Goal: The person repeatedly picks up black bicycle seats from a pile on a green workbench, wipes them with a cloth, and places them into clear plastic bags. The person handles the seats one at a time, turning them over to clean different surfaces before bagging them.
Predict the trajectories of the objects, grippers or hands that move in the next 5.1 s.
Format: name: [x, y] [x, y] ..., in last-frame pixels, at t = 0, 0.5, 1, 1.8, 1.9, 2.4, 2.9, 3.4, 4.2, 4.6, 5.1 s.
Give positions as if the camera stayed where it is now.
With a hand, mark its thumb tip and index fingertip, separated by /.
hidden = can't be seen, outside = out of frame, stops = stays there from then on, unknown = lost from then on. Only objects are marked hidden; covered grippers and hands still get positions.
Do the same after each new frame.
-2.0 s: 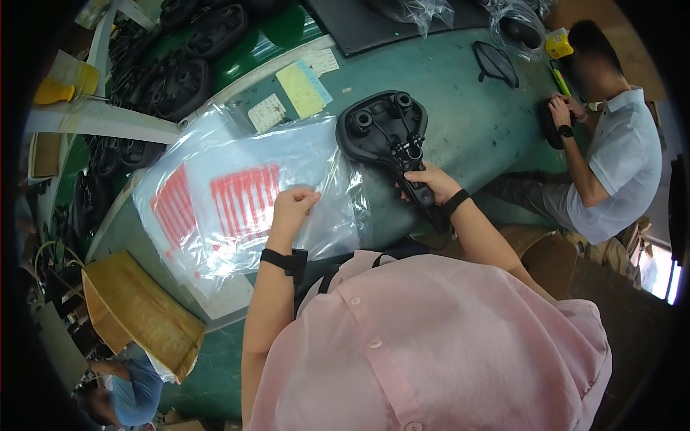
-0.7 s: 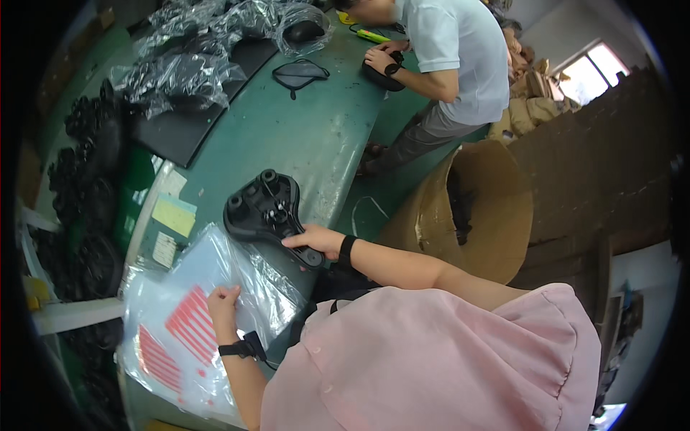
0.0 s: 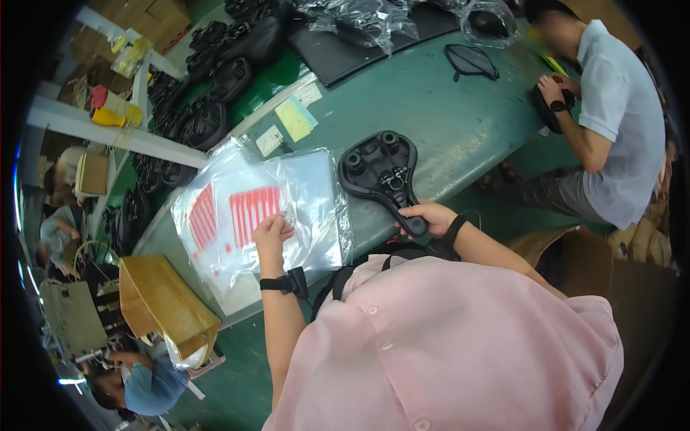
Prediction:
black bicycle seat: [382, 172] [299, 152] [350, 149] [303, 136] [302, 133] [275, 215] [265, 153] outside hidden hidden hidden
black bicycle seat: [259, 41] [259, 41] [259, 41] [259, 41] [259, 41] [259, 41] [259, 41] [259, 41] [291, 77] [288, 182] [274, 178]
clear plastic bag with red print: [282, 211] [275, 215] [280, 215] [279, 223] [282, 223] [258, 211] [275, 154] outside hidden hidden hidden
clear plastic bag with red print: hidden hidden hidden hidden hidden hidden [252, 216] [277, 206] [288, 212] [283, 208] [283, 208]
left hand: [282, 217]/[285, 215] [311, 207]/[303, 206] [322, 210]/[318, 214] [240, 237]/[242, 232] [248, 236]/[250, 233] [239, 219]/[242, 211] [347, 221]/[352, 208] [305, 217]/[309, 212] [236, 207]/[243, 197] [309, 242]/[294, 201] [299, 223]/[273, 193]
right hand: [402, 211]/[397, 211] [328, 195]/[326, 185] [366, 189]/[361, 188] [321, 179]/[324, 158] [322, 176]/[327, 152] [313, 215]/[295, 194] [289, 192]/[305, 162] outside/[351, 2] [329, 57]/[318, 55] [303, 133]/[300, 125] [295, 265]/[279, 238]

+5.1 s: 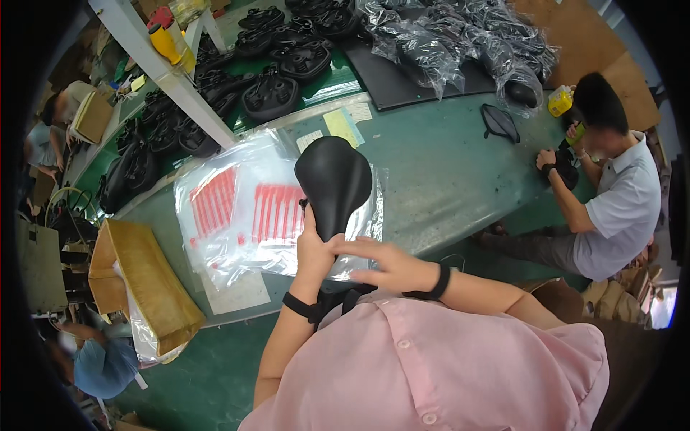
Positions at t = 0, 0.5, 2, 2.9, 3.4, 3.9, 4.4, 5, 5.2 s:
black bicycle seat: [333, 183] [377, 180] [418, 178] [330, 167] [349, 172] [322, 187] [364, 123] hidden hidden
black bicycle seat: [271, 95] [271, 95] [271, 95] [271, 95] [271, 95] [271, 95] [271, 95] [312, 101] [304, 141]
clear plastic bag with red print: [302, 215] [302, 215] [300, 214] [306, 218] [323, 223] [322, 193] [379, 142] hidden hidden
left hand: [341, 234]/[317, 199] [363, 235]/[366, 190] [346, 216]/[340, 220] [319, 214]/[317, 213] [283, 204]/[290, 203] [333, 209]/[339, 197] [436, 219]/[451, 198] [338, 231]/[334, 222] [303, 199]/[306, 191]
right hand: [357, 274]/[340, 244] outside/[383, 419] [424, 227]/[419, 222] [355, 213]/[349, 202] [385, 208]/[380, 180] [365, 216]/[362, 203] [395, 152]/[397, 147] [330, 92]/[340, 95] [334, 140]/[338, 139]

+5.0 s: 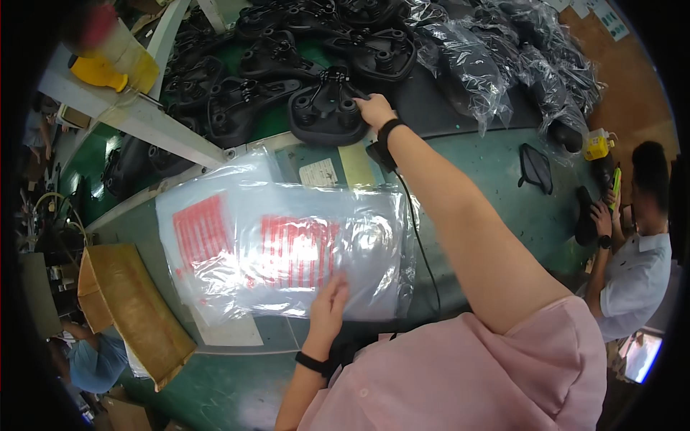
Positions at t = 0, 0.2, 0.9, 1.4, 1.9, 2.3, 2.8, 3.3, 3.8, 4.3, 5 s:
black bicycle seat: [328, 110] [312, 183] [347, 245] [468, 282] [464, 253] [452, 256] [377, 225] [320, 281] [317, 266] [309, 288] [262, 286]
clear plastic bag with red print: [321, 253] [321, 253] [321, 253] [321, 253] [320, 245] [322, 244] [319, 259] [324, 238] [307, 251] [307, 246] [287, 241]
left hand: [342, 288]/[339, 274] [305, 257]/[309, 237] [290, 346]/[273, 280] [366, 258]/[363, 233] [379, 268]/[369, 247] [354, 249]/[356, 253] [336, 248]/[337, 247] [250, 254]/[258, 252] [253, 286]/[250, 283] [257, 282]/[253, 279] [212, 273]/[212, 262]
right hand: [352, 100]/[363, 103] [350, 179]/[355, 174] [385, 317]/[361, 299] [471, 295]/[437, 318] [446, 285]/[471, 261] [444, 277]/[437, 268] [389, 277]/[386, 247] [361, 290]/[362, 268] [353, 293]/[354, 265] [351, 294]/[342, 274] [303, 290]/[295, 275]

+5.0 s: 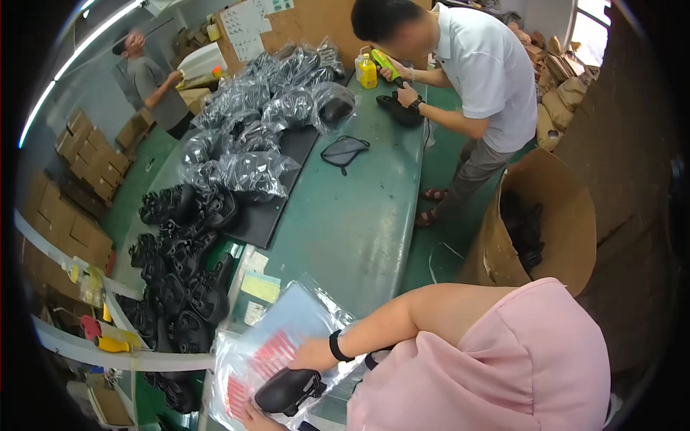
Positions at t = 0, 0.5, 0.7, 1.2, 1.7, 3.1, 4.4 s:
black bicycle seat: [289, 390] [288, 388] [283, 384] [277, 375] [291, 306] [264, 285] hidden
black bicycle seat: [210, 293] [210, 293] [210, 293] [210, 293] [210, 293] [210, 293] [265, 318]
clear plastic bag with red print: [275, 356] [271, 359] [269, 364] [241, 376] [208, 340] [276, 280] hidden
left hand: [248, 402]/[244, 398] [252, 406]/[233, 392] [257, 385]/[250, 379] [291, 351]/[286, 349] [244, 376]/[246, 374] [353, 282]/[346, 263] [287, 318]/[258, 306]
right hand: [308, 369]/[295, 366] [310, 370]/[297, 365] [305, 371]/[290, 365] [330, 369]/[315, 354] [325, 315]/[314, 302] [292, 299]/[287, 281] [312, 294]/[326, 329]

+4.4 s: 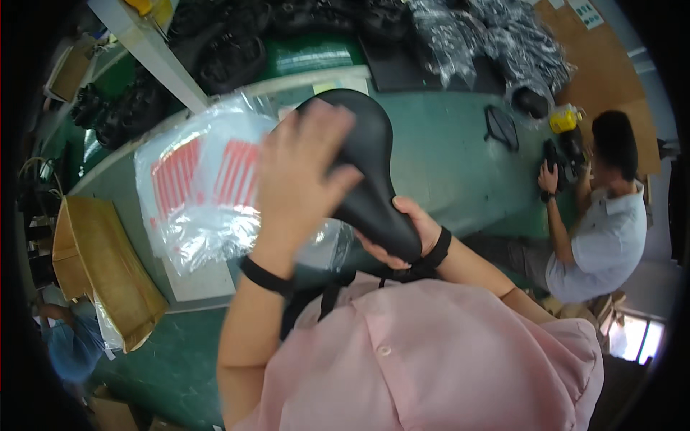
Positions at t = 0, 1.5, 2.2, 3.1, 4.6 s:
black bicycle seat: [358, 167] [284, 181] [306, 175] [286, 208] hidden
clear plastic bag with red print: [259, 183] [287, 195] [282, 225] [298, 207] [492, 45]
left hand: [344, 179]/[333, 132] [285, 212]/[282, 199] [208, 217]/[216, 212] [235, 176]/[247, 180] [325, 236]/[324, 203]
right hand: [396, 193]/[361, 231] [315, 229]/[313, 193] [332, 217]/[335, 193] [329, 237]/[323, 211] [498, 28]/[490, 27]

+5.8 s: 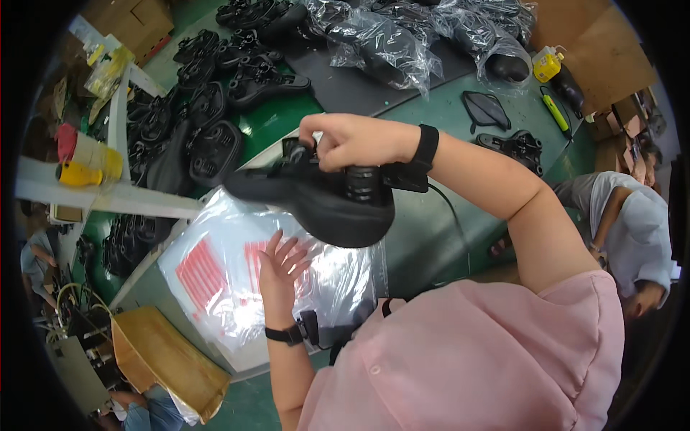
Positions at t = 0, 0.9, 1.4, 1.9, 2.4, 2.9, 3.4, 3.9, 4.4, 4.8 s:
black bicycle seat: [323, 199] [377, 217] [388, 251] [408, 228] [400, 235] [400, 231] [308, 241] [333, 217] [310, 241] [300, 300]
clear plastic bag with red print: [307, 275] [307, 275] [307, 275] [301, 269] [304, 263] [302, 271] [322, 268] [304, 270] [330, 265] [305, 256]
left hand: [259, 249]/[282, 234] [388, 292]/[381, 258] [358, 257]/[344, 219] [303, 269]/[289, 253] [334, 257]/[333, 259] [303, 261]/[305, 263] [308, 271]/[308, 268] [259, 288]/[260, 283] [280, 270]/[286, 260] [252, 289]/[245, 277]
right hand: [325, 169]/[312, 154] [394, 238]/[384, 249] [429, 275]/[392, 292] [429, 272]/[446, 236] [401, 273]/[397, 252] [407, 268]/[400, 241] [320, 271]/[305, 252] [340, 252]/[335, 222] [341, 284]/[335, 231] [331, 288]/[309, 274]

